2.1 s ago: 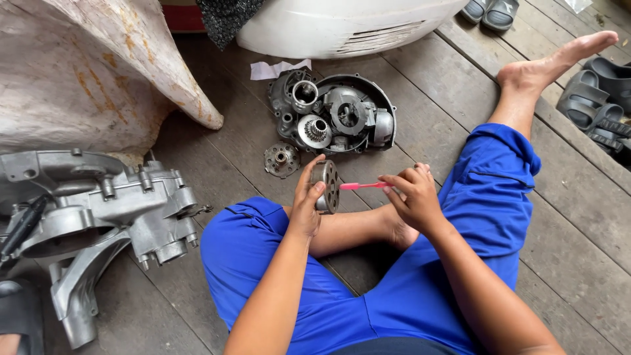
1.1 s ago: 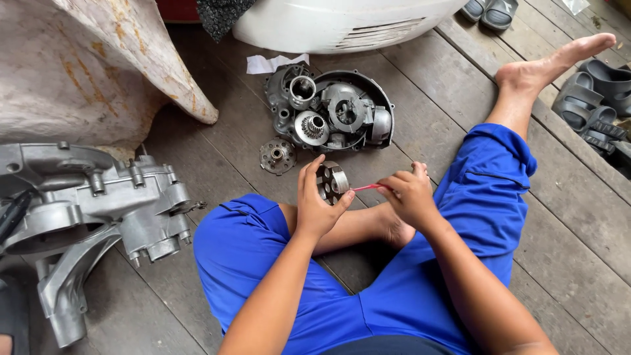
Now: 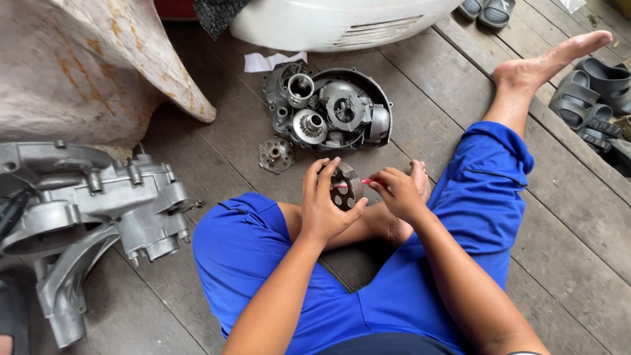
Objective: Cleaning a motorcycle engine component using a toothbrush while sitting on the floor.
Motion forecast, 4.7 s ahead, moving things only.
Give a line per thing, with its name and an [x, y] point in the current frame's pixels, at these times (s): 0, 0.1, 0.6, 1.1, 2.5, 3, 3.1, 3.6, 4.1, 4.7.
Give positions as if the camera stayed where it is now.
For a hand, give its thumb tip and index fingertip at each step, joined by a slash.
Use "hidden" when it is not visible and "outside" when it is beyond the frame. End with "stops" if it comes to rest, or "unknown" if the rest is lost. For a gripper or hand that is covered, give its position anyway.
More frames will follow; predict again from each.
round metal clutch basket with holes: [343, 186] [337, 185] [346, 187] [347, 190] [373, 212] [379, 218] [377, 221] [333, 188] stops
left hand: [365, 199]/[337, 159] [359, 198]/[330, 158] [365, 202]/[338, 160] [367, 205]/[339, 164] [379, 237]/[387, 194] [382, 246]/[395, 205] [381, 245]/[392, 202] [325, 191]/[331, 157] [326, 180]/[319, 157] [338, 181]/[327, 160]
right hand: [367, 183]/[369, 182] [374, 182]/[374, 182] [370, 185]/[369, 187] [373, 188]/[373, 190] [369, 192]/[378, 192] [383, 198]/[383, 195] [384, 196]/[387, 194] [386, 173]/[392, 175] [370, 175]/[382, 175] [374, 171]/[387, 168]

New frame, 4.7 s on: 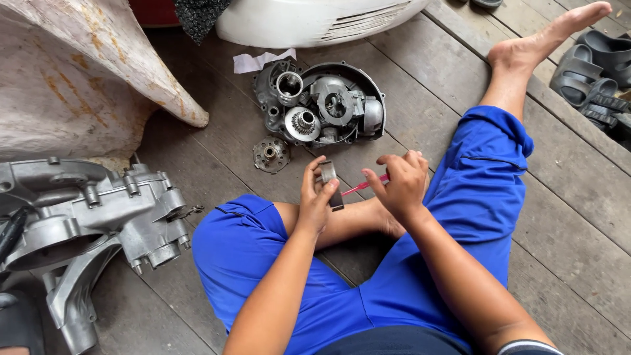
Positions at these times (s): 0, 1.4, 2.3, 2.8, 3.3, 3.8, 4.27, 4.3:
pink toothbrush: [363, 185] [379, 169] [351, 170] [348, 171] [378, 144] [368, 155] [359, 166] [367, 159]
left hand: [335, 179]/[323, 159] [348, 199]/[327, 160] [301, 172]/[325, 160] [310, 173]/[332, 169] [298, 171]/[336, 164] [293, 172]/[330, 167] [290, 175]/[327, 172] [290, 176]/[328, 172]
right hand: [370, 167]/[383, 163] [388, 157]/[395, 162] [363, 176]/[373, 182] [360, 175]/[373, 181] [386, 168]/[387, 170] [386, 166]/[383, 163] [377, 173]/[377, 172] [379, 170]/[377, 173]

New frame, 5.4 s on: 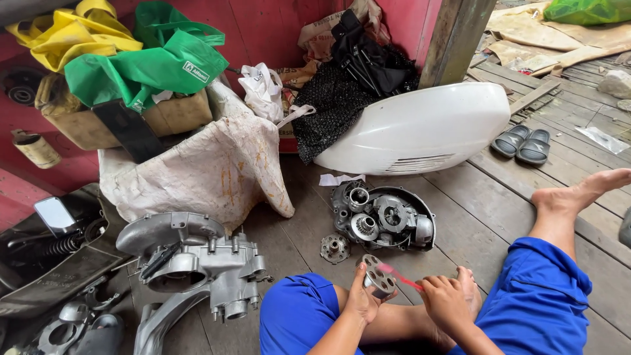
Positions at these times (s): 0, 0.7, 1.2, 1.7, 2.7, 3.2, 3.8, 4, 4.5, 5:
round metal clutch basket with holes: [377, 277] [378, 277] [379, 279] [373, 271] [370, 272] [380, 279] [382, 281] [384, 281] [387, 284] [390, 284]
pink toothbrush: [404, 280] [405, 282] [393, 278] [400, 271] [406, 277] [420, 276] [425, 275] stops
left hand: [363, 263]/[369, 264] [363, 263]/[374, 264] [375, 270]/[376, 265] [360, 264]/[368, 258] [358, 262]/[362, 251] [380, 270]/[376, 254] [387, 278]/[379, 258] [391, 281]/[380, 258] [394, 284]/[383, 261] [395, 282]/[385, 262]
right hand: [423, 284]/[421, 284] [430, 284]/[421, 277] [411, 295]/[412, 295] [419, 286]/[409, 292] [433, 287]/[431, 291] [440, 276]/[440, 274] [453, 265]/[450, 266] stops

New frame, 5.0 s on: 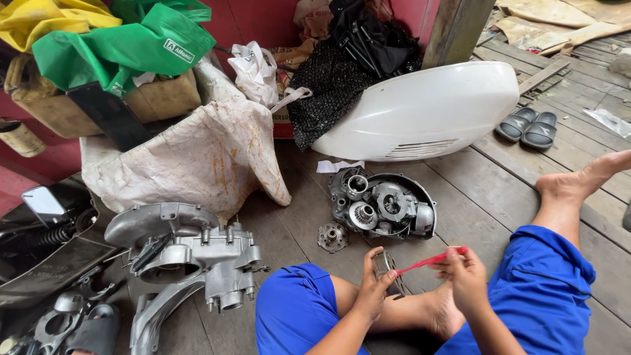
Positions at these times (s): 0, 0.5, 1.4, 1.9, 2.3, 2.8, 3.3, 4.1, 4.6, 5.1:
left hand: [393, 271]/[383, 250] [401, 274]/[382, 249] [402, 275]/[381, 248] [399, 275]/[380, 248] [403, 278]/[385, 249] [402, 277]/[383, 249] [403, 279]/[386, 250] [394, 275]/[385, 252] [394, 274]/[386, 254] [388, 274]/[386, 254]
right hand: [454, 249]/[451, 251] [454, 250]/[449, 251] [461, 250]/[457, 252] [464, 248]/[460, 251] [455, 252]/[450, 253] [454, 250]/[451, 252] [452, 252]/[449, 251] [463, 252]/[458, 252] [459, 251]/[455, 251] [461, 259]/[465, 256]

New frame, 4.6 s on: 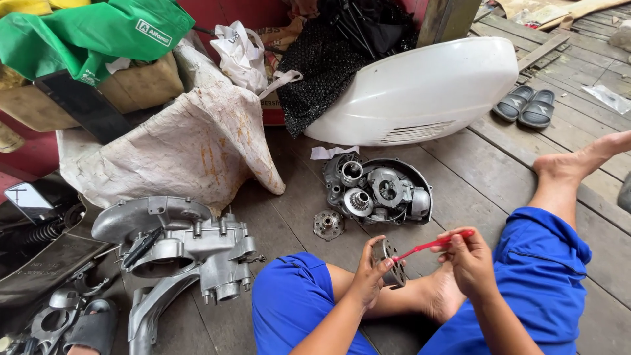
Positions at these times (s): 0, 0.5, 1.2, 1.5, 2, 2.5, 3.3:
round metal clutch basket with holes: [389, 264] [389, 266] [389, 263] [385, 260] [366, 248] stops
pink toothbrush: [428, 246] [432, 250] [430, 247] [434, 245] [394, 270] [382, 270] [395, 243]
left hand: [392, 260]/[384, 240] [386, 260]/[384, 240] [386, 260]/[383, 236] [377, 256]/[378, 234] [345, 240]/[357, 219] [339, 237]/[363, 224] [348, 231]/[366, 235]
right hand: [457, 236]/[453, 236] [459, 243]/[463, 240] [454, 241]/[457, 238] [467, 238]/[470, 233] [418, 274]/[417, 265] [406, 279]/[394, 264] [414, 269]/[405, 258]

